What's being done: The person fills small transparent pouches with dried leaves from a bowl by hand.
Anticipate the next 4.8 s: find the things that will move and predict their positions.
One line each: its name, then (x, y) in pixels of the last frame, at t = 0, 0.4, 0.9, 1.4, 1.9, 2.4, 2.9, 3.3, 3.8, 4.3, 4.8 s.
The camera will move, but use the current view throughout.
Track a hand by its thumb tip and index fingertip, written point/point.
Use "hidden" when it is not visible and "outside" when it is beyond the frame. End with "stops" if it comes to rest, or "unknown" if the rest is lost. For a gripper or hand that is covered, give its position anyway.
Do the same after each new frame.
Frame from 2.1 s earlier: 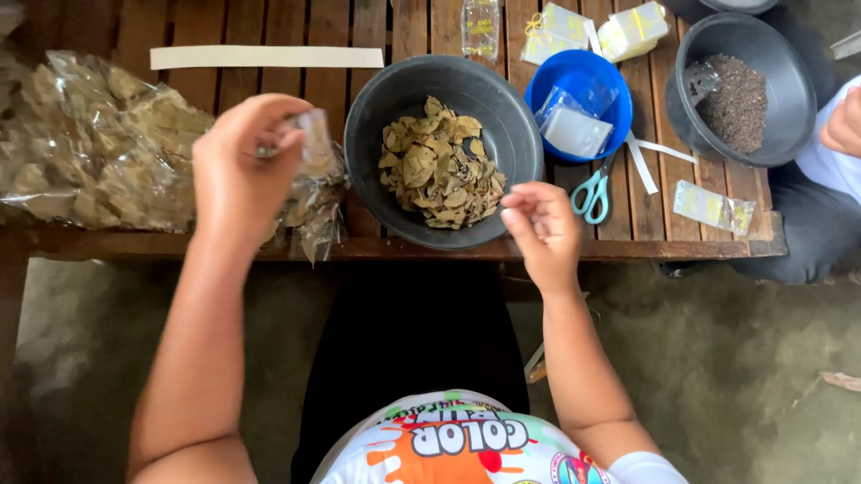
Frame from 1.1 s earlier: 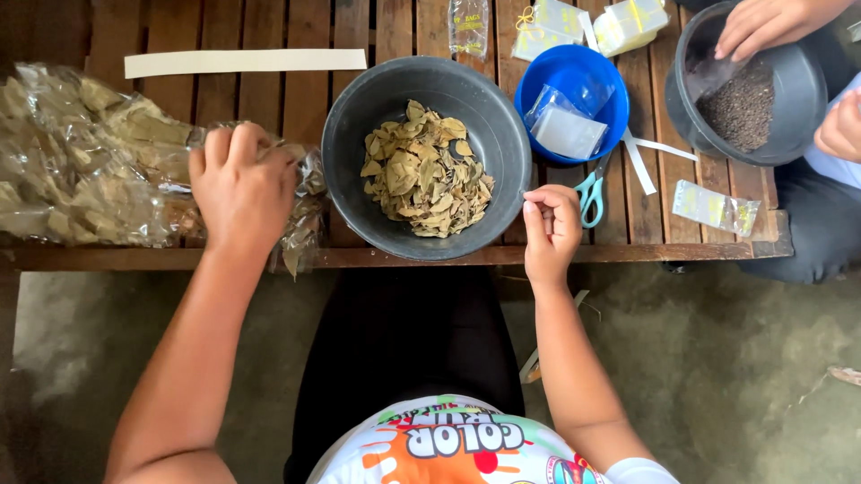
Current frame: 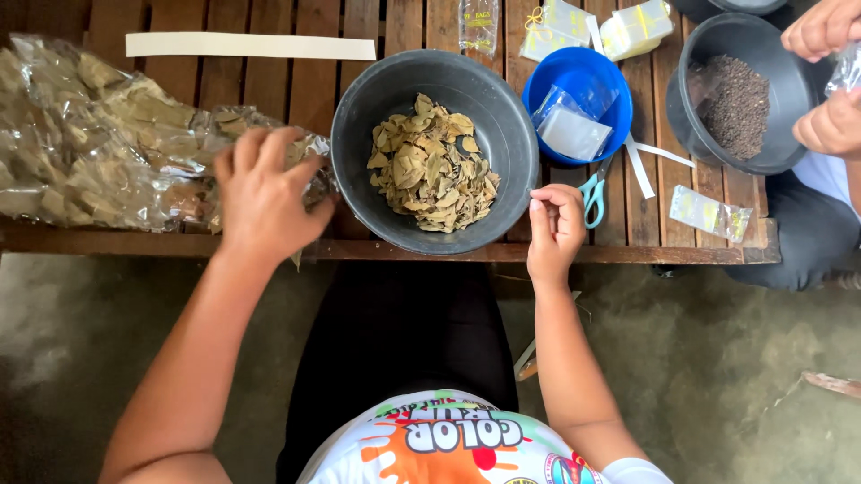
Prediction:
small clear plastic pouch: hidden hidden hidden hidden hidden hidden (600, 107) (483, 100) (447, 165) (430, 192) (419, 209)
left hand: (325, 194)/(317, 162) (345, 198)/(330, 175) (309, 193)/(305, 197) (285, 195)/(291, 168) (358, 184)/(334, 140) (341, 192)/(325, 154) (310, 156)/(299, 125) (471, 152)/(449, 78) (432, 169)/(424, 172) (407, 191)/(421, 183) (404, 210)/(413, 192)
right hand: (539, 196)/(533, 199) (538, 197)/(533, 200) (537, 196)/(532, 199) (538, 196)/(533, 198) (583, 133)/(599, 109) (590, 124)/(597, 119) (623, 106)/(624, 107) (507, 114)/(518, 103) (453, 188)/(488, 136) (440, 214)/(464, 174) (425, 225)/(438, 203)

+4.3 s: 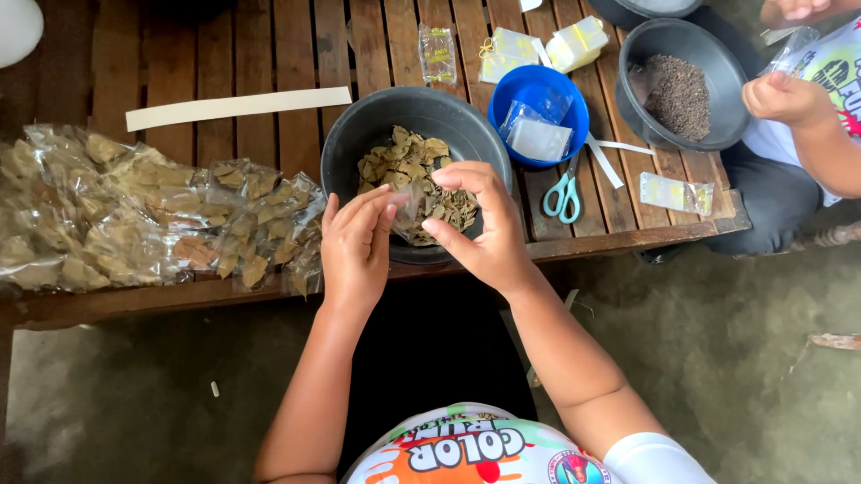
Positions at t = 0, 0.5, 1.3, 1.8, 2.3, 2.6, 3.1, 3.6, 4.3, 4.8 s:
small clear plastic pouch: (412, 202) (405, 218) (416, 222) (410, 228) (416, 241) (413, 236) (415, 241) (409, 245) (386, 222) (307, 224)
left hand: (391, 204)/(403, 196) (392, 222)/(397, 205) (407, 231)/(417, 210) (412, 230)/(396, 218) (419, 237)/(407, 236) (412, 232)/(400, 233) (425, 262)/(421, 208) (420, 260)/(421, 208) (381, 243)/(371, 199) (316, 243)/(286, 209)
right hand: (424, 218)/(438, 180) (412, 231)/(420, 209) (402, 262)/(406, 243) (418, 246)/(410, 222) (406, 290)/(404, 256) (402, 276)/(394, 245) (417, 285)/(409, 235) (419, 267)/(414, 246) (444, 225)/(436, 208) (437, 157)/(428, 138)

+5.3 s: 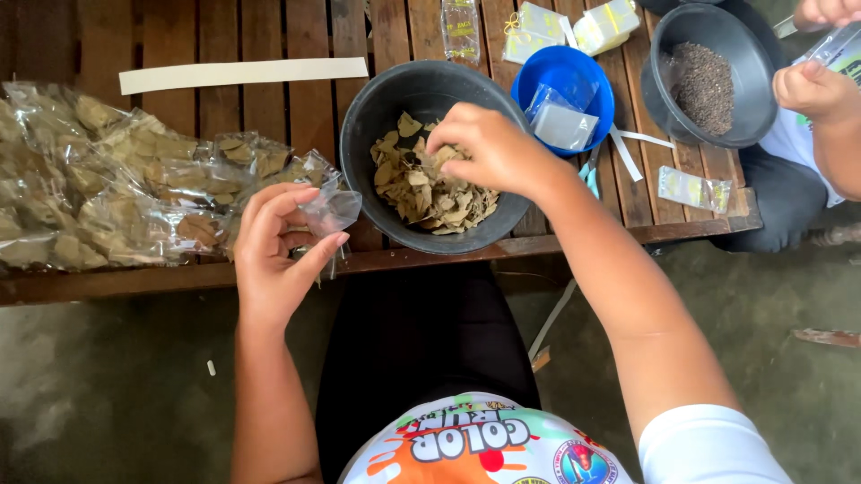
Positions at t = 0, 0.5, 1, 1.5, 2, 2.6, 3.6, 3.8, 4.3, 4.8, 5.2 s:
small clear plastic pouch: (330, 212) (348, 217) (376, 204) (426, 196) (430, 200) (348, 213) (380, 209) (397, 211) (403, 219) (404, 219) (387, 207)
dried olive-brown leaf: hidden hidden (441, 167) (469, 164) (446, 188) (342, 222) (370, 222) (387, 222) (399, 229) hidden hidden
dried pale yellow leaf: hidden hidden hidden hidden hidden hidden (457, 153) (448, 185) (437, 199) (397, 223) (378, 211)
left hand: (341, 234)/(309, 193) (362, 238)/(333, 196) (381, 223)/(356, 184) (427, 215)/(409, 173) (430, 219)/(413, 177) (355, 230)/(321, 194) (383, 231)/(355, 190) (400, 232)/(373, 189) (419, 242)/(389, 196) (421, 245)/(391, 199) (394, 225)/(362, 186)
right hand: (446, 166)/(432, 154) (423, 221)/(413, 205) (441, 176)/(441, 171) (483, 158)/(467, 165) (466, 188)/(459, 163) (453, 179)/(441, 165) (466, 151)/(463, 145) (466, 171)/(459, 180) (451, 183)/(449, 197) (452, 186)/(444, 194) (448, 187)/(445, 190)

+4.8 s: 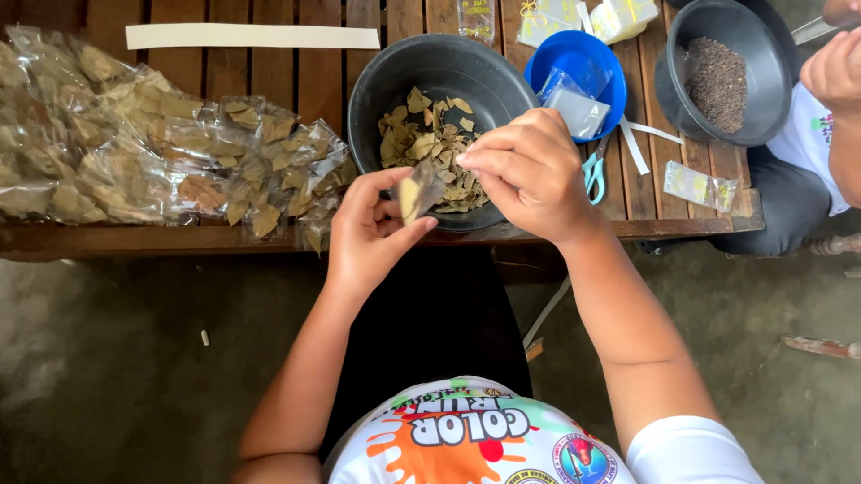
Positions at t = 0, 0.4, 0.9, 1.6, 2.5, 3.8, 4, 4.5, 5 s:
small clear plastic pouch: (416, 192) (400, 179) (413, 190) (272, 105) (218, 89) (232, 59) (227, 54) (222, 80) hidden
dried pale yellow leaf: (409, 196) (390, 182) (407, 194) hidden hidden hidden hidden hidden hidden
left hand: (432, 221)/(404, 172) (405, 198)/(377, 156) (439, 229)/(396, 167) (286, 94)/(287, 92) (215, 80)/(215, 80) (199, 53)/(203, 41) (195, 78)/(195, 45) (198, 79)/(198, 72) (224, 114)/(219, 99)
right hand: (470, 158)/(461, 165) (464, 162)/(461, 164) (431, 196)/(435, 199) (551, 109)/(555, 106) (585, 126)/(596, 113) (581, 131)/(585, 120) (583, 130)/(585, 119) (578, 127)/(595, 110) (580, 128)/(598, 104)

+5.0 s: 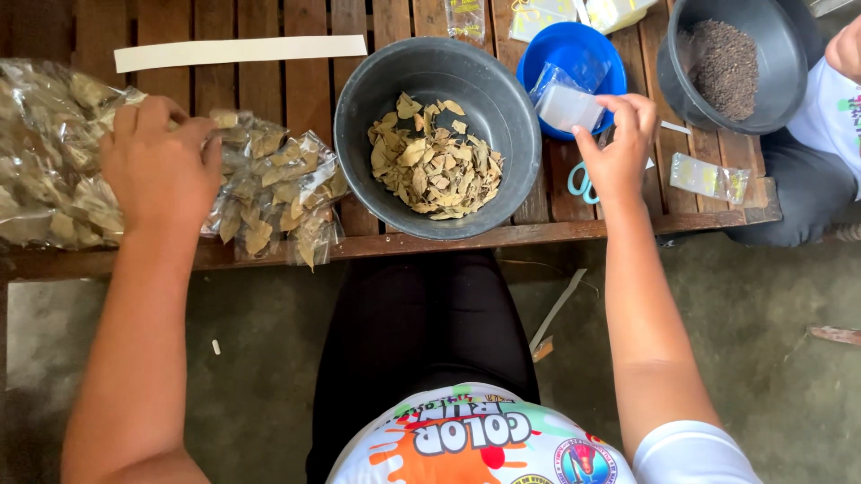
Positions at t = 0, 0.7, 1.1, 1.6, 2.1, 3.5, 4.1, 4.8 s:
small clear plastic pouch: hidden hidden hidden hidden (606, 76) (437, 193) (428, 194) (414, 213)
left hand: (214, 136)/(209, 122) (239, 83)/(235, 73) (240, 108)/(254, 100) (228, 108)/(249, 103) (298, 104)/(303, 73) (419, 187)/(425, 180) (419, 200)/(405, 201) (441, 217)/(418, 175)
right hand: (579, 127)/(596, 103) (577, 119)/(594, 95) (578, 118)/(593, 95) (591, 103)/(598, 96) (628, 94)/(633, 91) (446, 177)/(455, 159) (433, 198)/(443, 171) (435, 231)/(433, 218)

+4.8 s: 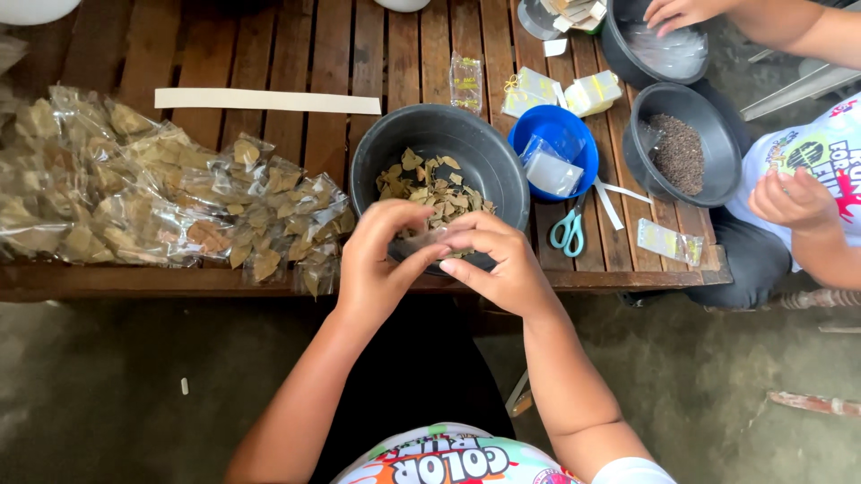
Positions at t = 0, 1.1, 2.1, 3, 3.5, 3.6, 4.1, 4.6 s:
small clear plastic pouch: (424, 243) (421, 250) (435, 264) (345, 241) (364, 235) (384, 231) (409, 233) (348, 232)
dried pale yellow leaf: hidden hidden hidden (423, 196) (432, 199) (445, 213) (432, 228) (344, 238)
left hand: (448, 248)/(431, 209) (436, 266)/(435, 231) (434, 286)/(435, 238) (350, 263)/(330, 227) (369, 253)/(345, 219) (384, 247)/(360, 213) (405, 247)/(385, 213) (347, 248)/(319, 216)
right hand: (440, 261)/(439, 249) (446, 257)/(430, 254) (438, 270)/(427, 266) (436, 195)/(436, 179) (447, 199)/(447, 189) (456, 206)/(459, 194) (442, 225)/(445, 215) (448, 193)/(444, 190)

